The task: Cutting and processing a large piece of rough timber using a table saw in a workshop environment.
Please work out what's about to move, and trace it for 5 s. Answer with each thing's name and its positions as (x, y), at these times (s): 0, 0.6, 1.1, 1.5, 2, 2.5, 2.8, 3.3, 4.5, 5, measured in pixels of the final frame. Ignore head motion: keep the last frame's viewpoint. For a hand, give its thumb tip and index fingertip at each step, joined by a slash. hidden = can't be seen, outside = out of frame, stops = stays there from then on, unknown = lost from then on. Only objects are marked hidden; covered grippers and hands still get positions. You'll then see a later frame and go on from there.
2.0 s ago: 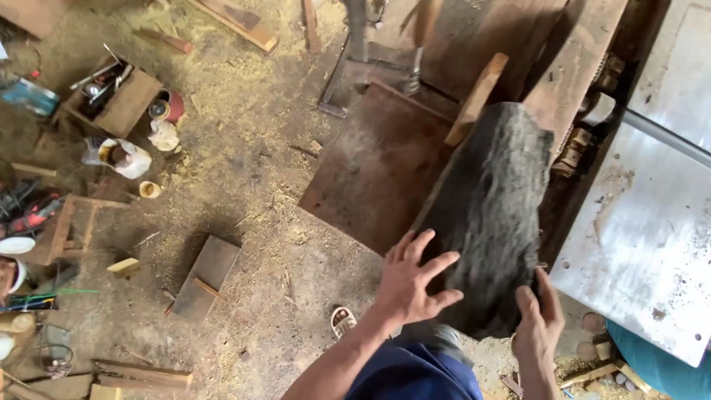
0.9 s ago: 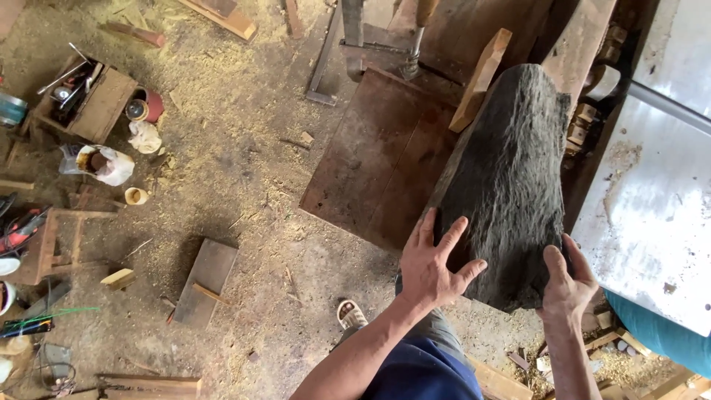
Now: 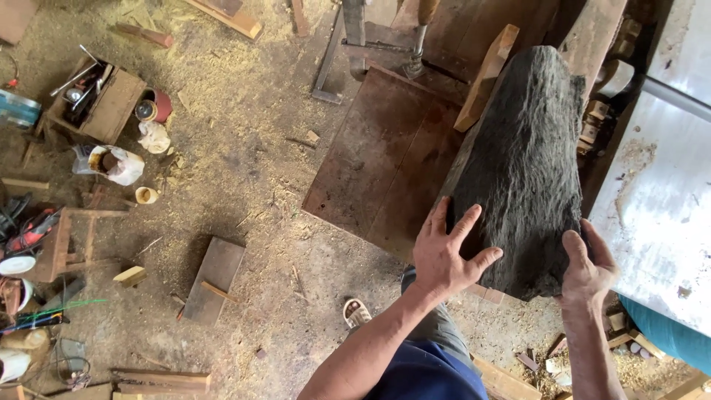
large dark rough timber log: (521, 174) (525, 170) (529, 162) (532, 161) (534, 155) (538, 148) (540, 142) (544, 136) (551, 119) (554, 117)
left hand: (499, 251)/(477, 205) (445, 205)/(446, 197) (452, 199)/(451, 191) (454, 194)/(453, 188) (455, 188)/(456, 182) (458, 182)/(459, 176) (459, 175)/(461, 172) (463, 167)/(464, 169) (470, 152)/(471, 157) (477, 149)/(472, 147)
right hand: (568, 236)/(583, 221) (574, 225)/(586, 214) (578, 219)/(589, 208) (580, 215)/(590, 205) (582, 206)/(592, 195) (588, 199)/(596, 189) (589, 192)/(598, 183) (592, 182)/(602, 175) (600, 167)/(610, 159) (592, 181)/(616, 170)

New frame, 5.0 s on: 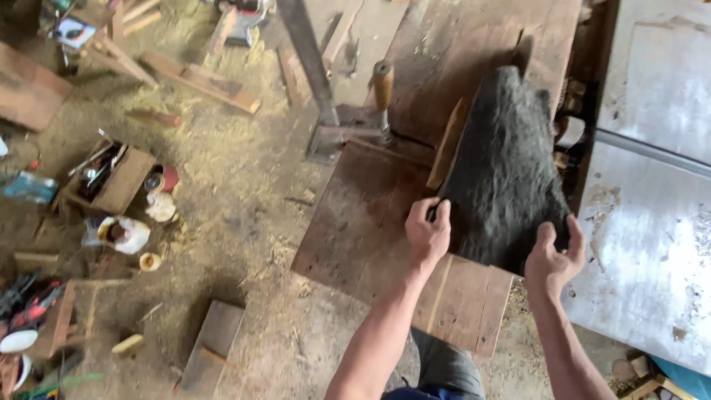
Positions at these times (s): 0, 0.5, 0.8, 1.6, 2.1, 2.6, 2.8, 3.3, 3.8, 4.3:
large dark rough timber log: (505, 173) (504, 168) (506, 164) (509, 156) (510, 151) (511, 145) (511, 143) (513, 137) (517, 128) (522, 120)
left hand: (443, 204)/(441, 202) (443, 197)/(442, 198) (444, 192)/(444, 196) (449, 181)/(447, 183) (451, 176)/(449, 179) (455, 170)/(451, 174) (455, 168)/(452, 173) (455, 163)/(453, 167) (455, 159)/(453, 163) (460, 152)/(458, 156)
right hand: (548, 229)/(570, 216) (550, 219)/(568, 211) (551, 215)/(567, 207) (552, 204)/(575, 197) (555, 195)/(577, 189) (556, 188)/(576, 183) (556, 186)/(577, 179) (558, 179)/(580, 173) (562, 174)/(583, 167) (563, 166)/(584, 160)

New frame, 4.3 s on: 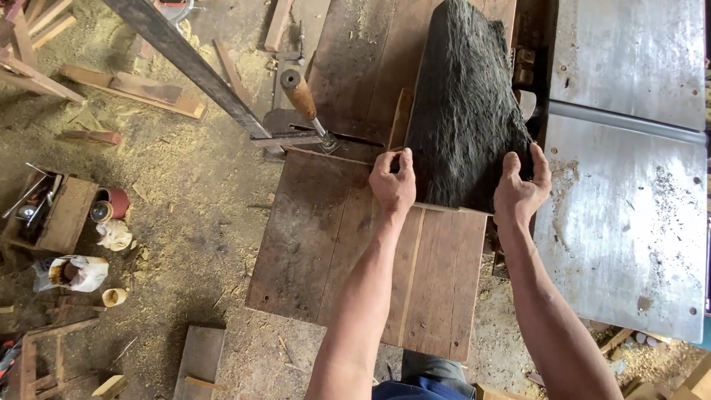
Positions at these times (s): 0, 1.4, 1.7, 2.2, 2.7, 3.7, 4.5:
large dark rough timber log: (465, 109) (468, 94) (467, 92) (467, 88) (468, 80) (473, 72) (475, 63)
left hand: (406, 150)/(405, 155) (405, 135)/(407, 137) (407, 134)/(407, 138) (406, 130)/(407, 136) (409, 123)/(408, 128) (408, 114)/(408, 115) (411, 104)/(410, 106)
right hand: (512, 154)/(534, 144) (512, 138)/(535, 128) (511, 137)/(535, 127) (512, 132)/(534, 122) (512, 123)/(534, 113) (514, 114)/(536, 103) (515, 105)/(537, 94)

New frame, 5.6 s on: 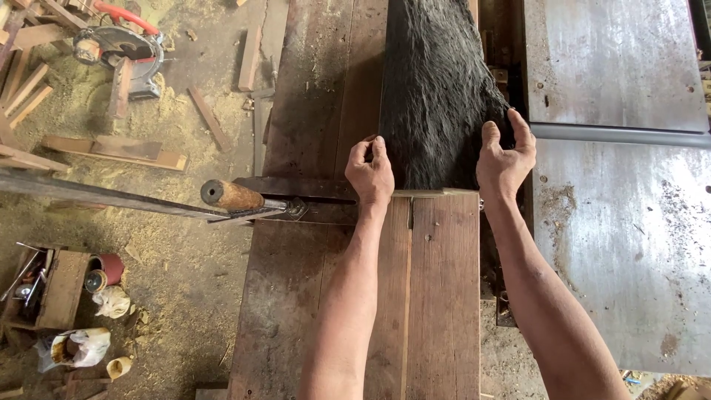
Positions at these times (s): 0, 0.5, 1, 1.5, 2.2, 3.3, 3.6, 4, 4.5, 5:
large dark rough timber log: (438, 89) (438, 83) (436, 75) (439, 67) (438, 50) (441, 33) (440, 21) (439, 61) (433, 279) outside
left hand: (377, 139)/(379, 142) (378, 135)/(378, 138) (377, 128)/(378, 131) (377, 119)/(378, 121) (377, 97)/(379, 104) (378, 79)/(372, 88) (378, 67)/(373, 76) (374, 109)/(369, 117) (355, 328)/(355, 328) outside
right hand: (487, 126)/(509, 111) (487, 121)/(509, 107) (486, 113)/(509, 99) (484, 103)/(506, 89) (484, 79)/(505, 66) (482, 60)/(502, 47) (481, 45)/(501, 33) (478, 93)/(500, 77) (480, 351)/(506, 327) outside

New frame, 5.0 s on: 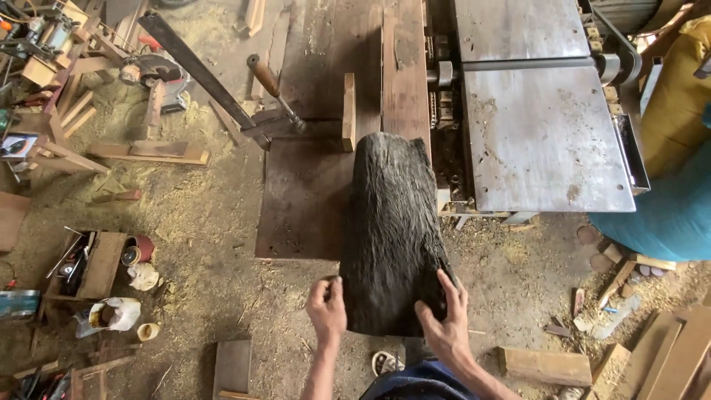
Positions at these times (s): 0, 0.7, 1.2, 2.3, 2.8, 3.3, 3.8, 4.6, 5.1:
large dark rough timber log: (391, 233) (398, 242) (407, 237) (444, 218) (446, 241) (421, 221) (423, 219) (387, 237) (408, 241)
left hand: (337, 279)/(342, 286) (291, 306)/(294, 295) (308, 227)/(291, 227) (402, 121)/(387, 147) (437, 131)/(423, 120) (452, 217)/(451, 200) (395, 269)/(413, 285) (349, 284)/(348, 292) (372, 297)/(346, 286)
right hand: (418, 307)/(441, 271) (483, 172)/(475, 168) (503, 212)/(481, 225) unknown

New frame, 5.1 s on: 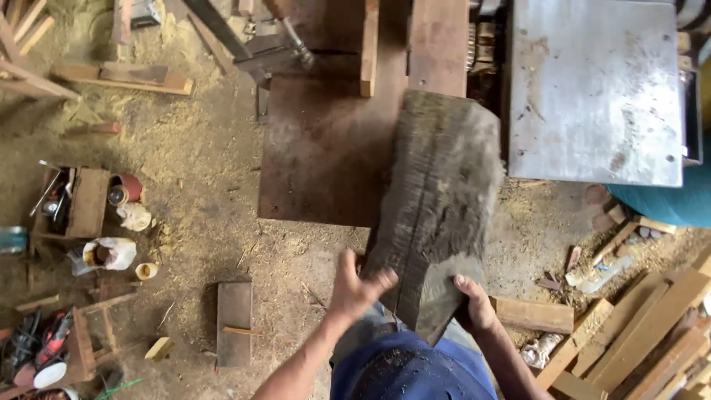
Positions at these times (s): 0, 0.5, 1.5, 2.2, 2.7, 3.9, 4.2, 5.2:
large dark rough timber log: (435, 209) (429, 189) (427, 128) (425, 115) (424, 109) (427, 74) (427, 63) (429, 16)
left hand: (401, 275)/(369, 259) (402, 246)/(366, 207) (397, 196)/(366, 168) (400, 177)/(366, 144) (402, 159)/(367, 130) (402, 117)/(371, 90) (402, 102)/(372, 75) (400, 59)/(375, 37)
right hand: (457, 276)/(447, 282) (464, 238)/(448, 241) (476, 191)/(466, 195) (465, 152)/(447, 158) (467, 157)/(446, 158) (466, 112)/(448, 115) (470, 100)/(453, 104) (472, 55)/(454, 58)

